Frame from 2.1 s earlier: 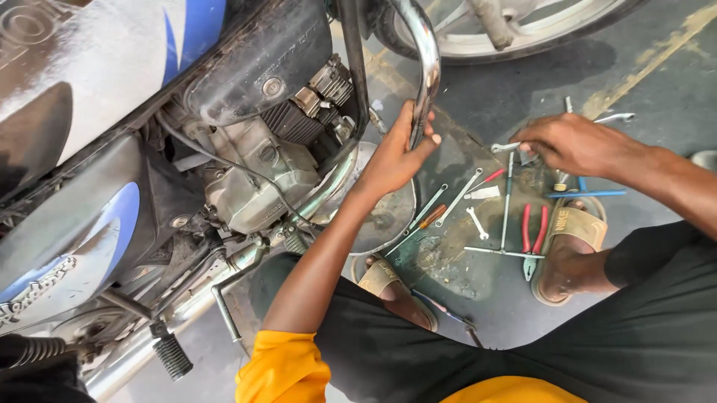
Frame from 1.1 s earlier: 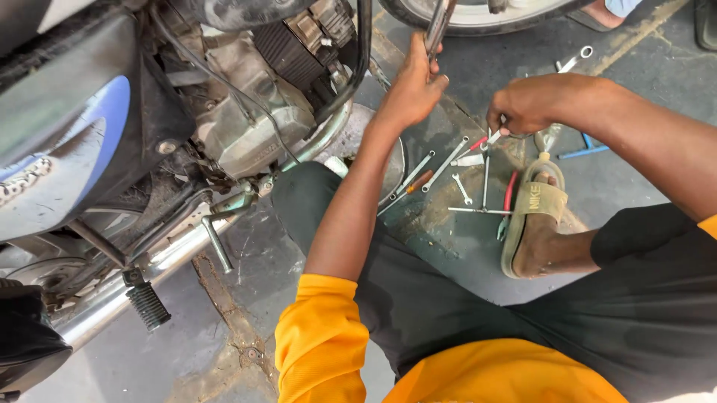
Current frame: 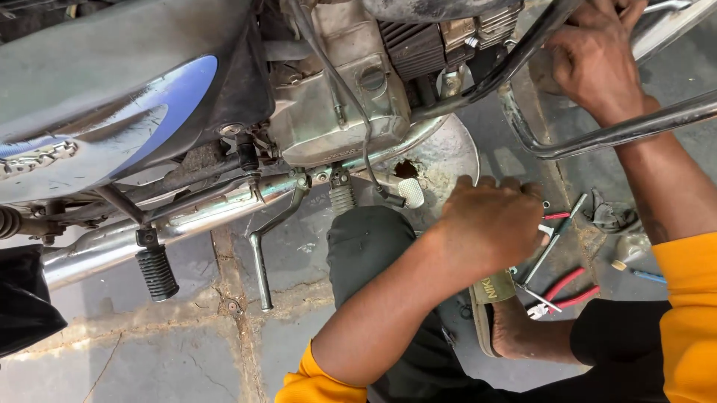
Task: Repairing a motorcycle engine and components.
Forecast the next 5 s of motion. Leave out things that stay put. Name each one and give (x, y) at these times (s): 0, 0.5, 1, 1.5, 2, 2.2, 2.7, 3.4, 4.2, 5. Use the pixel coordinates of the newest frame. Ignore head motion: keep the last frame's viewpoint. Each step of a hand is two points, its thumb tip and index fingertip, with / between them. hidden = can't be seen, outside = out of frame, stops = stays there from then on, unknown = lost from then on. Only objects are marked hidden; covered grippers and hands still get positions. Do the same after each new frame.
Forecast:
small silver ring spanner: hidden hidden (523, 99) (651, 182) (560, 80) (551, 71) (545, 68) (546, 68) (533, 71) hidden
left hand: (540, 237)/(522, 199) (520, 235)/(507, 194) (538, 226)/(532, 179) outside/(700, 99) (713, 237)/(701, 214) (699, 213)/(690, 207) (690, 200)/(680, 198) (709, 181)/(700, 150) (710, 185)/(687, 191) unknown
right hand: (567, 56)/(552, 52) (561, 52)/(549, 50) (530, 107)/(530, 112) (633, 123)/(626, 113) (560, 98)/(554, 101) (582, 84)/(566, 81) (587, 84)/(565, 72) (549, 76)/(547, 73) (586, 93)/(571, 94) (568, 73)/(551, 61)

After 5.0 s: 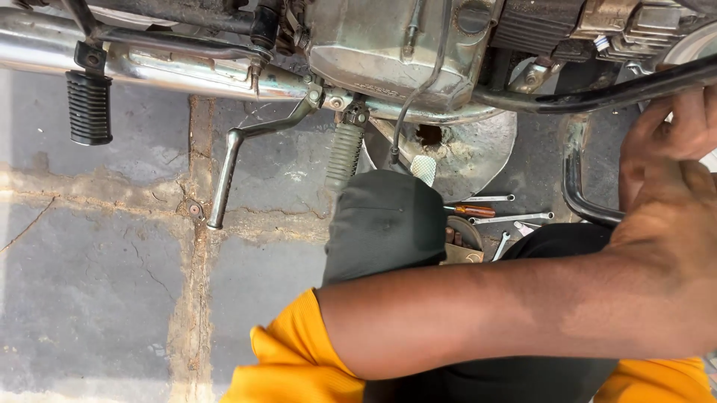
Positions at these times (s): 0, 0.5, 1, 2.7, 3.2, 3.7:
right hand: (664, 86)/(659, 61) (619, 103)/(618, 114) unknown

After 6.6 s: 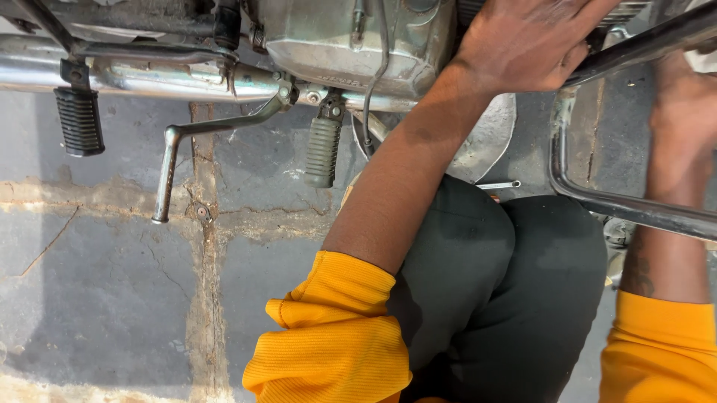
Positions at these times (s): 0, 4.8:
left hand: (578, 27)/outside (589, 42)/(581, 35)
right hand: (667, 60)/(676, 58) (600, 72)/(604, 85)

